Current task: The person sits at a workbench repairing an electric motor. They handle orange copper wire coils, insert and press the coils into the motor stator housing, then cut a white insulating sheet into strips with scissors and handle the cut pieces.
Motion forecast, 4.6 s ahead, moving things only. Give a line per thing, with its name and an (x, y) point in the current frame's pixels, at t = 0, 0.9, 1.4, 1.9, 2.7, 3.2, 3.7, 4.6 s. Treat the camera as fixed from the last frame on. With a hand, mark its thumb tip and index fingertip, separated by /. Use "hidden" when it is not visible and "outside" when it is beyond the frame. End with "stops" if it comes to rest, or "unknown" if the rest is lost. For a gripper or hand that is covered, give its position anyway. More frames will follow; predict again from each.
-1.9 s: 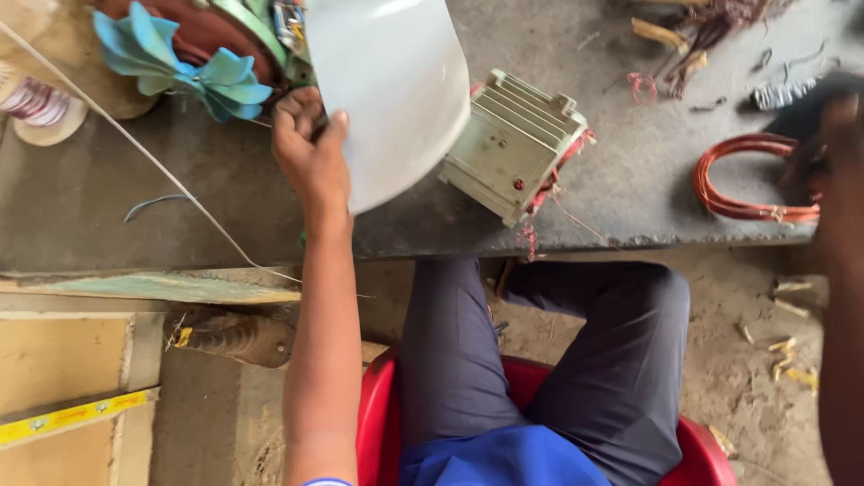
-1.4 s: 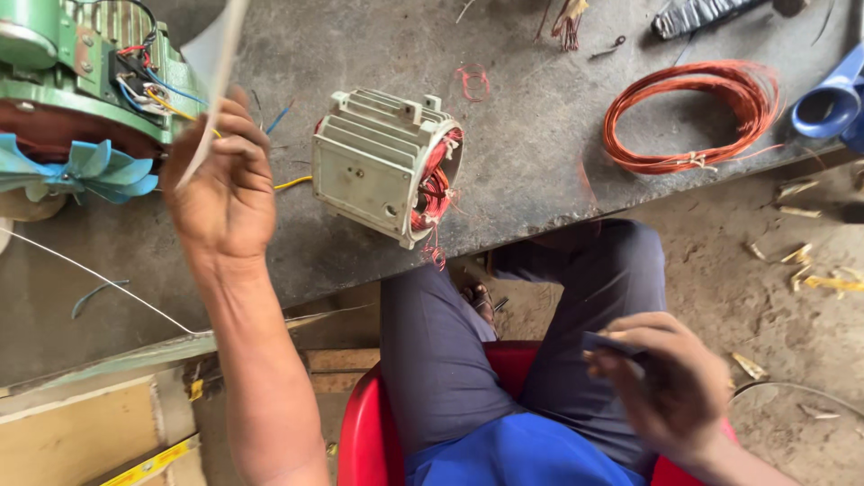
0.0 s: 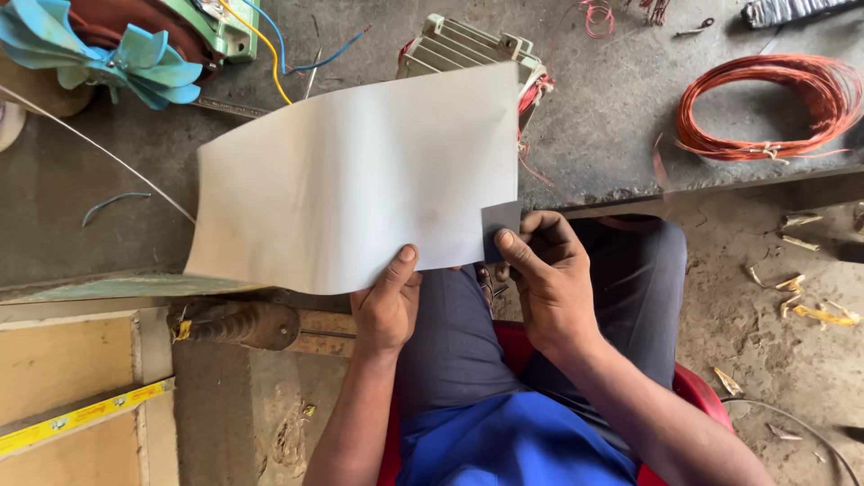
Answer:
white insulating sheet: (365, 182) (373, 155) (371, 149) (382, 161) (326, 177) (325, 182) (360, 182) (427, 181)
small dark rectangular template piece: (501, 229) (486, 246) (482, 240) (489, 246) (437, 267) (454, 280) (468, 283) (496, 287)
blue-handled scissors: outside outside outside outside outside (790, 247) (679, 363) (510, 338)
left hand: (407, 256)/(407, 229) (472, 252)/(453, 232) (446, 269)/(459, 259) (466, 281)/(447, 266) (434, 283)/(427, 267) (441, 302)/(439, 285) (450, 259)/(450, 246) (485, 304)/(481, 287)
right hand: (509, 237)/(519, 232) (498, 262)/(498, 258) (501, 248)/(499, 250) (507, 258)/(505, 260) outside unknown

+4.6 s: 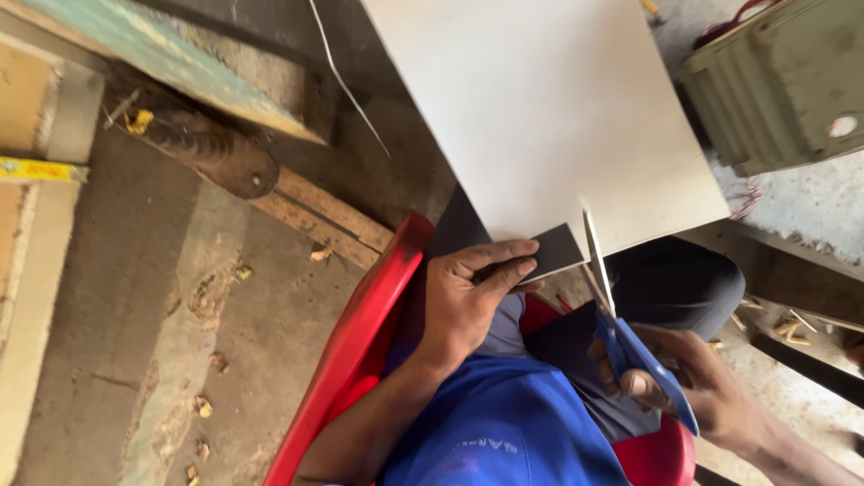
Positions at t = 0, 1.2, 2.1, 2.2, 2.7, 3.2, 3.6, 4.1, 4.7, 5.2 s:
white insulating sheet: (540, 108) (577, 124) (586, 131) stops
small dark rectangular template piece: (547, 254) (564, 255) (568, 252) (569, 251) (571, 249) (569, 248) (566, 247) (563, 247) (576, 258) (573, 255)
blue-handled scissors: (618, 331) (631, 313) (638, 310) (640, 310) (640, 306) (638, 305) (633, 304) (629, 301) (632, 298) (629, 290)
left hand: (527, 265)/(530, 246) (544, 268)/(551, 244) (545, 265)/(554, 242) (548, 265)/(555, 242) (549, 261)/(555, 239) (546, 260)/(553, 237) (543, 260)/(549, 237) (538, 260)/(545, 236) (553, 272)/(560, 248) (549, 266)/(557, 244)
right hand: (628, 388)/(605, 348) (648, 361)/(614, 344) (657, 369)/(628, 349) (667, 372)/(631, 353) (667, 369)/(636, 350) (667, 368)/(634, 353) (660, 372)/(630, 351) (647, 369)/(629, 353) (651, 369)/(622, 343) (646, 359)/(624, 339)

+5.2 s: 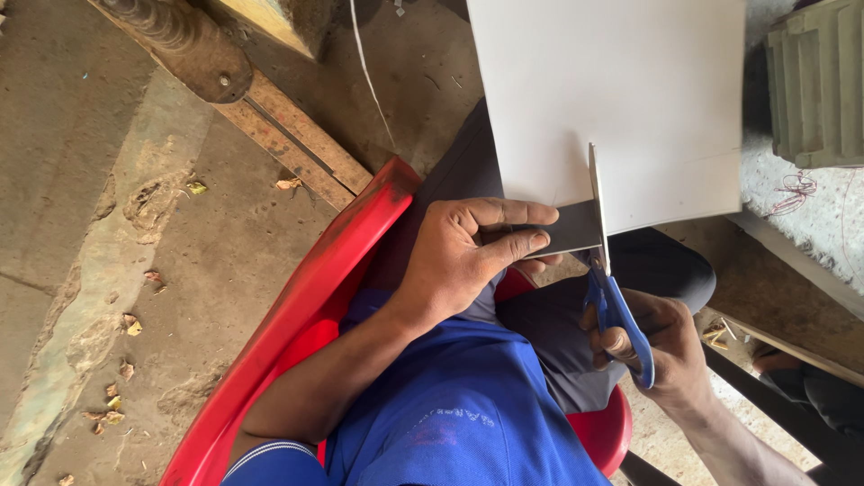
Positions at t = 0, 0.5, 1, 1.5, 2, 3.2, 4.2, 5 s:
white insulating sheet: (610, 97) (606, 93) (605, 101) (602, 95) (572, 89) (512, 37) (477, 24) (464, 44)
small dark rectangular template piece: (566, 229) (569, 234) (568, 237) (564, 231) (507, 246) hidden hidden hidden
blue-handled scissors: (605, 274) (605, 264) (603, 255) (599, 239) (575, 233) (559, 271) (562, 222) (573, 222)
left hand: (539, 236)/(551, 215) (544, 243)/(556, 222) (542, 246)/(554, 224) (538, 244)/(547, 222) (482, 252)/(495, 241) (496, 162)/(498, 151) (574, 133)/(563, 117) (585, 128)/(579, 119)
right hand: (609, 343)/(587, 320) (602, 333)/(586, 317) (597, 318)/(583, 305) (590, 297)/(578, 290) (559, 278)/(552, 276) (535, 332)/(524, 286) (531, 275)/(514, 242) (549, 273)/(522, 253)

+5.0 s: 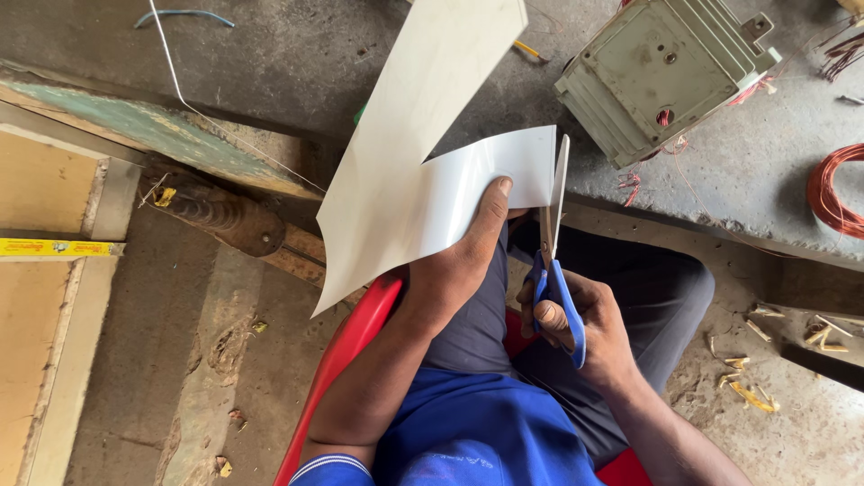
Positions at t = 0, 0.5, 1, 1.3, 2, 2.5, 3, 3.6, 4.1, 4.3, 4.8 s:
white insulating sheet: (398, 162) (394, 166) (396, 160) (408, 167) (410, 168) (407, 171) (404, 174) (384, 160) (385, 163) (385, 164) (373, 154)
blue-handled scissors: (551, 261) (550, 261) (551, 265) (557, 260) (558, 264) (557, 264) (553, 261) (524, 291) (517, 276) (509, 274) (492, 272)
left hand: (508, 186)/(506, 181) (506, 187)/(502, 179) (509, 193)/(510, 183) (518, 199)/(517, 193) (518, 202)/(518, 196) (519, 206)/(516, 197) (514, 205)/(513, 194) (490, 195)/(479, 182) (490, 196)/(479, 190) (486, 197)/(478, 189) (463, 192)/(456, 185)
right hand: (538, 310)/(524, 302) (534, 313)/(527, 307) (536, 318)/(527, 310) (551, 320)/(526, 304) (542, 320)/(532, 311) (536, 314)/(533, 315) (524, 306)/(525, 316) (513, 348)/(497, 327) (498, 328)/(493, 316) (489, 332)/(485, 315) (469, 325)/(473, 318)

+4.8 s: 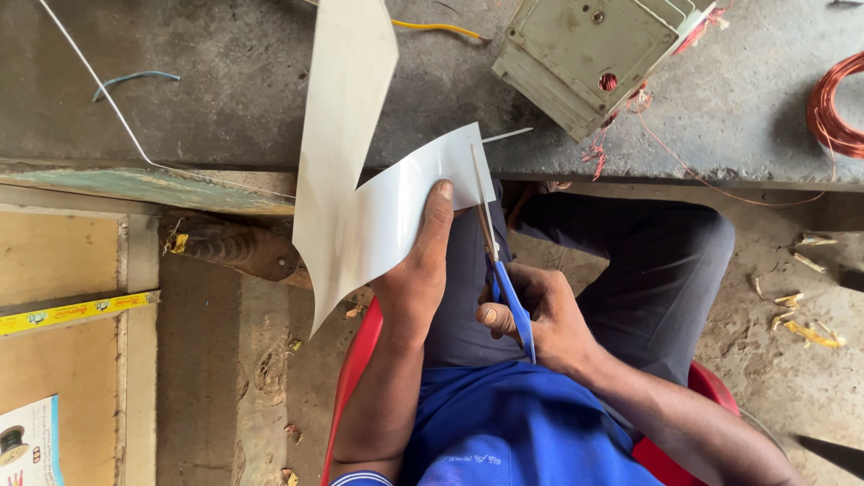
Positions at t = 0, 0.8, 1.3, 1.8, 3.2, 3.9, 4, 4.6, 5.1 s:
white insulating sheet: (347, 169) (345, 172) (347, 171) (344, 144) (317, 135) (327, 134) (325, 131) (282, 133) (302, 122)
blue-handled scissors: (495, 259) (501, 258) (503, 251) (497, 177) (486, 215) (490, 204) (493, 197) (478, 240) (480, 210)
left hand: (444, 188)/(438, 181) (448, 185)/(441, 176) (452, 182)/(450, 171) (454, 132)/(452, 121) (446, 138)/(436, 128) (458, 142)/(449, 138) (460, 142)/(454, 139) (418, 130)/(407, 115) (443, 127)/(433, 117)
right hand: (479, 318)/(486, 308) (484, 312)/(493, 309) (486, 301)/(498, 307) (475, 221)/(492, 241) (468, 265)/(476, 264) (474, 246)/(480, 258) (475, 239)/(482, 253) (462, 289)/(468, 279) (459, 259)/(469, 255)

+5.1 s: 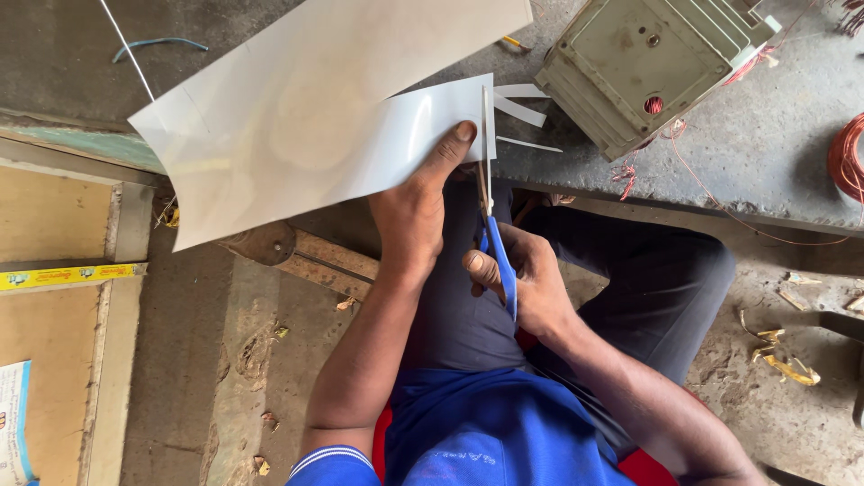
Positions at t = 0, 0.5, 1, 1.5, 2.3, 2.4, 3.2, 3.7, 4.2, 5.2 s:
white insulating sheet: (324, 108) (325, 114) (325, 113) (335, 125) (331, 116) (330, 111) (340, 109) (335, 116) (337, 120) (339, 98)
blue-handled scissors: (489, 216) (488, 215) (486, 212) (494, 193) (489, 229) (493, 223) (498, 212) (495, 210) (500, 193) (491, 222)
left hand: (466, 130)/(455, 118) (466, 131)/(452, 118) (464, 132)/(451, 121) (474, 137)/(466, 133) (462, 133)/(449, 118) (467, 132)/(451, 117) (483, 133)/(469, 128) (480, 134)/(466, 129) (486, 142)/(475, 136) (472, 133)/(465, 135)
right hand: (465, 262)/(472, 259) (464, 259)/(477, 263) (458, 256)/(475, 270) (469, 238)/(477, 252) (462, 275)/(467, 269) (466, 270)/(473, 262) (470, 256)/(481, 264) (467, 257)/(478, 266) (479, 233)/(486, 250) (463, 268)/(468, 263)

